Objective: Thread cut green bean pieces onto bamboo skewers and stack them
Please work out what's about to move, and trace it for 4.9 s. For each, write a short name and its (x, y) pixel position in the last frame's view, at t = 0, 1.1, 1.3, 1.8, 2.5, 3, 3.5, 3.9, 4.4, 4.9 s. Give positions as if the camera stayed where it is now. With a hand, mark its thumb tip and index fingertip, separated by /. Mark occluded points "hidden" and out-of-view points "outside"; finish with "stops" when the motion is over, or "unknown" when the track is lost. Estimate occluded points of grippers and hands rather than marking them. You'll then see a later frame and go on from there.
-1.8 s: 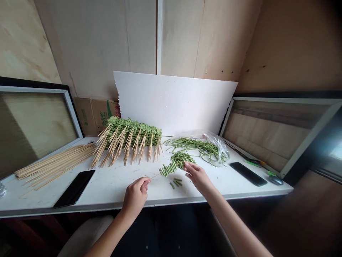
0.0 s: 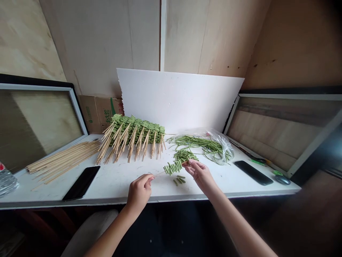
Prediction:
cut green bean piece: (181, 177) (181, 177) (181, 175) (187, 164) (185, 164) (185, 164) (185, 165) (184, 165) hidden hidden
cut green bean piece: (182, 180) (182, 180) (182, 180) (182, 180) (182, 180) (182, 180) (182, 180) (182, 180) (182, 179) (188, 164)
right hand: (190, 160)/(188, 160) (181, 175)/(182, 175) (181, 174)/(183, 174) (190, 160)/(187, 161) (190, 160)/(186, 162) (190, 160)/(186, 162) (189, 162)/(185, 163) (187, 163)/(183, 163) (182, 180)/(183, 182) (191, 161)/(188, 161)

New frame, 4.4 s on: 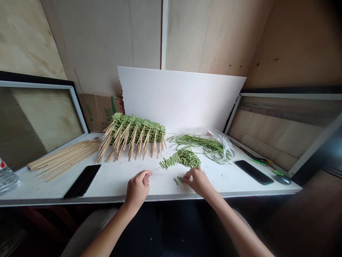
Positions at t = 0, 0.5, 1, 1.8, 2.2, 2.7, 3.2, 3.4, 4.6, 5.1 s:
bamboo skewer with green bean pieces: (167, 163) (170, 166) (172, 167) (172, 171) (171, 169) (167, 164) (169, 167) (171, 167) (171, 169) (171, 170)
cut green bean piece: (183, 178) (189, 163) (187, 164) (185, 168) (184, 166) hidden hidden hidden hidden hidden
cut green bean piece: (180, 179) (180, 179) (180, 179) (180, 179) (180, 179) (179, 179) (187, 163) (186, 163) (186, 166) (184, 168)
left hand: (145, 175)/(151, 175) (148, 177)/(153, 177) (148, 179)/(154, 178) (144, 182)/(154, 180) (142, 181)/(152, 177) (141, 178)/(149, 175) (144, 178)/(151, 176) (144, 179)/(152, 177) (142, 181)/(153, 177) (143, 182)/(153, 178)
right hand: (183, 179)/(184, 181) (192, 160)/(189, 160) (192, 160)/(187, 161) (188, 164)/(186, 165) (187, 164)/(183, 166) (181, 178)/(180, 182) (190, 160)/(186, 163) (189, 161)/(187, 163) (188, 164)/(187, 164) (186, 165)/(184, 167)

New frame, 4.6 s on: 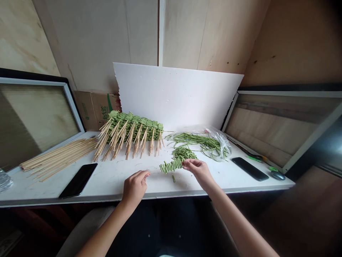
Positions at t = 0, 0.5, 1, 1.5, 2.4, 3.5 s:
bamboo skewer with green bean pieces: (168, 167) (168, 168) (162, 160) (163, 162) (168, 166) (169, 168)
cut green bean piece: (174, 178) (174, 178) (173, 178) (180, 163) (183, 162) (182, 165)
left hand: (140, 179)/(150, 175) (140, 180)/(150, 176) (136, 175)/(144, 172) (138, 175)/(145, 172) (139, 179)/(149, 174) (139, 179)/(150, 176)
right hand: (186, 161)/(184, 162) (183, 163)/(182, 164) (173, 177)/(176, 180) (181, 164)/(180, 165) (186, 160)/(185, 160) (184, 163)/(182, 164)

